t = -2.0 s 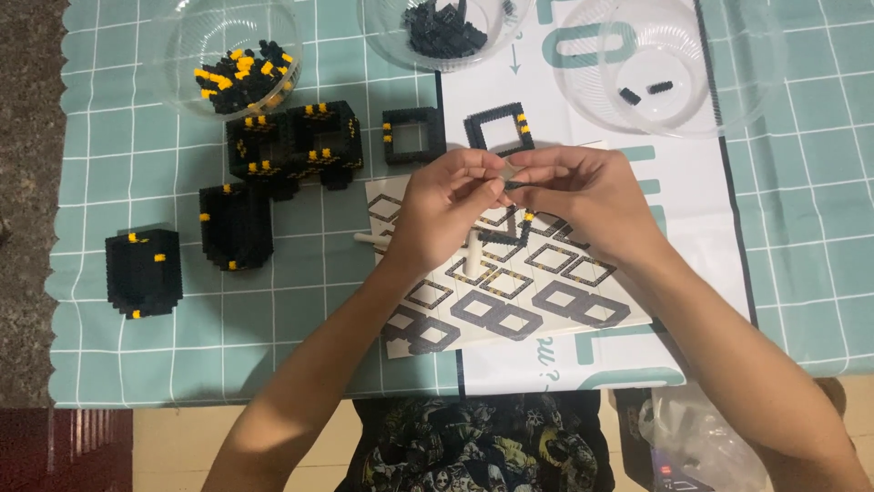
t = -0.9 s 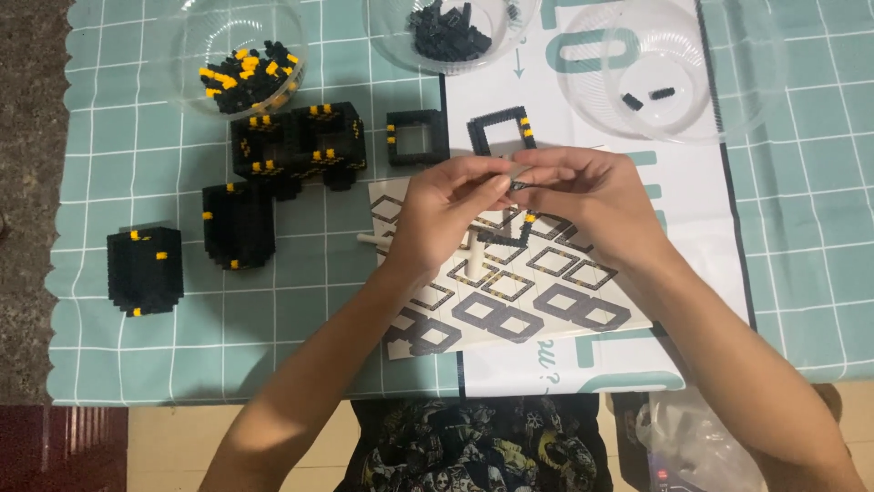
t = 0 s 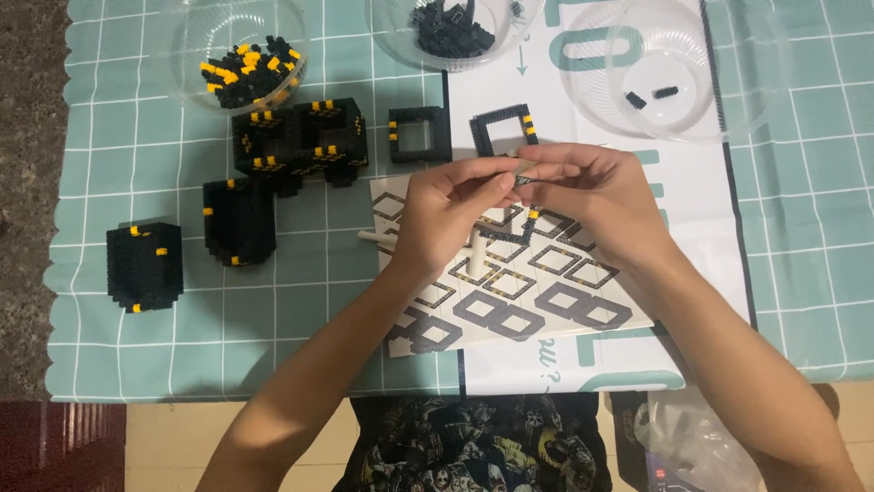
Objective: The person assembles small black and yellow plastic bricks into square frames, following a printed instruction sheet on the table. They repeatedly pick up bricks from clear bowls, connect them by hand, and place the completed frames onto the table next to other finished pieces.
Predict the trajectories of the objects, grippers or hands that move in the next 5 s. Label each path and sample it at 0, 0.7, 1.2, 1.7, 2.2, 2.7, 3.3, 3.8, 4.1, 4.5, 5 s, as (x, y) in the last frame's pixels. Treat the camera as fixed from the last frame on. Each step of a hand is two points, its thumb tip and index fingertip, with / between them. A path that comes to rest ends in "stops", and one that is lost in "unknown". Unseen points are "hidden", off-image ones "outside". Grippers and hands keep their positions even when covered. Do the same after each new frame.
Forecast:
partly built black and yellow brick frame: (530, 215) (530, 216) (530, 216) (528, 218) (548, 214) (543, 210) (530, 202) stops
small white plastic hammer: (464, 251) (464, 251) (464, 251) (464, 251) (464, 251) (454, 225) (482, 210) (478, 221) (487, 219) (485, 221) (479, 221)
left hand: (511, 180)/(518, 161) (510, 180)/(517, 163) (511, 179)/(515, 165) (513, 182)/(515, 168) (442, 236)/(440, 197) (402, 254)/(420, 226) (441, 236)/(458, 215) (453, 241)/(455, 237) (453, 244)/(456, 237) (450, 237)/(448, 237) (445, 240)/(445, 245)
right hand: (518, 200)/(517, 157) (517, 198)/(517, 157) (521, 198)/(515, 158) (515, 202)/(512, 163) (532, 200)/(522, 185) (545, 247)/(531, 178) (538, 205)/(511, 188) stops

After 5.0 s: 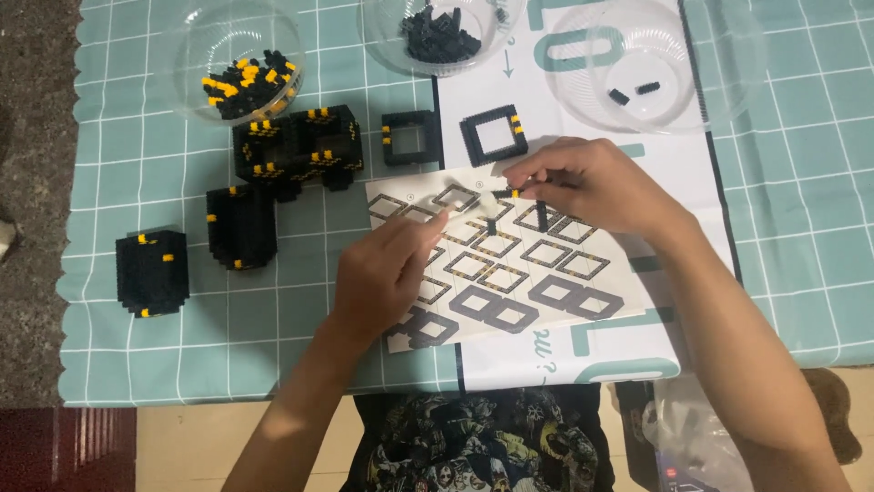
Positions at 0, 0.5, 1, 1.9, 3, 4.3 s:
small white plastic hammer: (467, 215) (468, 226) (470, 217) (469, 211) (530, 204) (468, 236)
left hand: (437, 235)/(438, 240) (440, 243)/(446, 236) (437, 239)/(445, 234) (442, 232)/(442, 228) (491, 216)/(510, 204) (447, 255)/(450, 255)
right hand: (522, 199)/(502, 184) (522, 197)/(502, 184) (523, 198)/(503, 184) (520, 198)/(504, 182) (539, 239)/(521, 154) (541, 243)/(520, 163)

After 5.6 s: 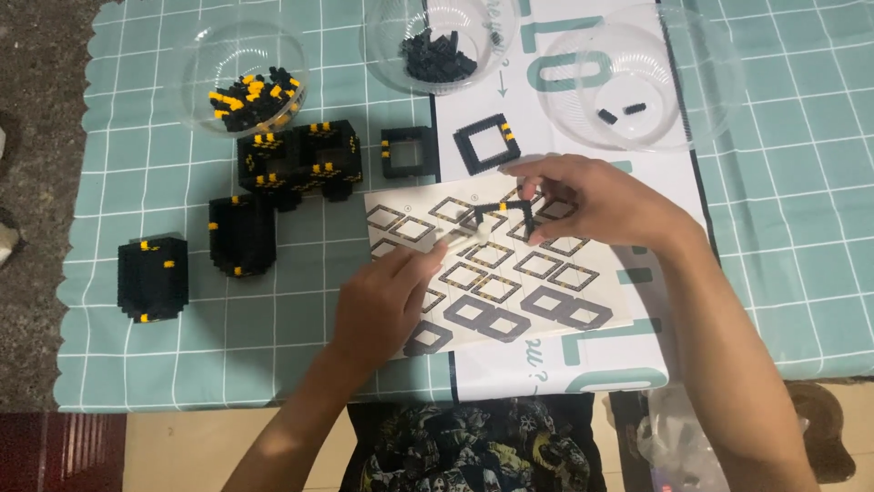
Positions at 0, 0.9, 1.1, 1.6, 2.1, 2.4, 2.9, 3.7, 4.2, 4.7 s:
partly built black and yellow brick frame: (504, 209) (512, 211) (515, 211) (533, 212) (534, 210) (533, 210) (529, 211) (514, 218) (527, 211) (526, 209)
small white plastic hammer: (460, 246) (425, 223) (362, 273) stops
small black brick: (634, 108) (634, 108) (634, 108) (634, 108) hidden hidden hidden (491, 206) (484, 197) (474, 201)
left hand: (436, 268)/(437, 263) (400, 245)/(399, 231) (401, 246)/(400, 232) (564, 200)/(572, 173) (652, 98)/(662, 82) (647, 98)/(665, 76) (577, 136)/(582, 124) (480, 224)/(495, 220) (471, 198)/(483, 170) (478, 209)/(476, 180)
right hand: (530, 248)/(509, 179) (534, 212)/(519, 196) (532, 206)/(518, 193) (533, 188)/(536, 201) (522, 191)/(543, 191) (521, 195)/(537, 198) (523, 216)/(530, 193) (505, 213)/(503, 197) (513, 201)/(503, 180) (507, 194)/(504, 188)

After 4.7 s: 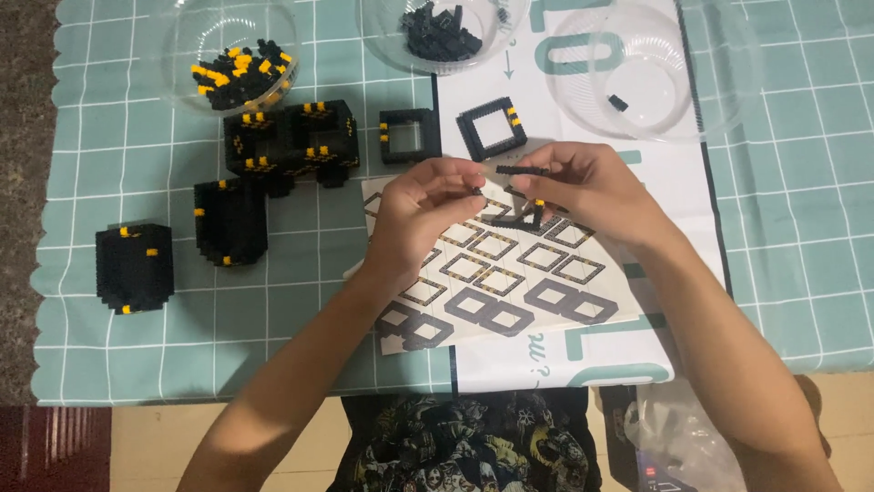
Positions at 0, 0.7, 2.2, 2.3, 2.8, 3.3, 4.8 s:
small white plastic hammer: (358, 267) (358, 267) (358, 267) (358, 267) (358, 267) (458, 182) (453, 223)
left hand: (482, 201)/(481, 170) (480, 193)/(479, 160) (482, 191)/(471, 165) (482, 188)/(471, 165) (481, 191)/(476, 173) (468, 195)/(471, 172) (413, 254)/(429, 236)
right hand: (513, 186)/(509, 179) (509, 190)/(496, 188) (515, 190)/(502, 193) (515, 192)/(501, 193) (515, 193)/(500, 190) (509, 195)/(497, 187) (519, 201)/(491, 184)

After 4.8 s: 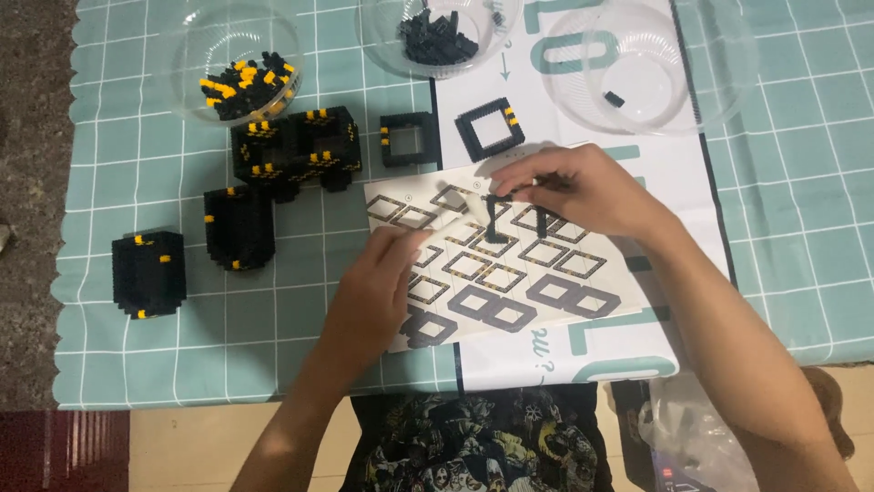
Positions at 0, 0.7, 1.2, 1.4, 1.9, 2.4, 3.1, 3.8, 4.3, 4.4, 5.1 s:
small white plastic hammer: (453, 221) (466, 238) (460, 238) (462, 244) (457, 234) (459, 243) (463, 233) (487, 197) (519, 207) (523, 209) (507, 191)
left hand: (414, 252)/(429, 235) (418, 263)/(439, 241) (410, 266)/(430, 243) (413, 264)/(431, 242) (410, 265)/(427, 238) (413, 271)/(433, 246) (417, 266)/(439, 239) (440, 226)/(460, 199) (466, 233)/(491, 213) (467, 235)/(494, 215) (453, 226)/(474, 197)
right hand: (517, 197)/(489, 181) (514, 196)/(503, 178) (514, 195)/(504, 177) (514, 197)/(503, 177) (515, 197)/(501, 177) (514, 196)/(501, 176) (514, 196)/(501, 176) (540, 237)/(510, 167) (539, 238)/(506, 157) (542, 240)/(510, 161) (542, 247)/(510, 161)

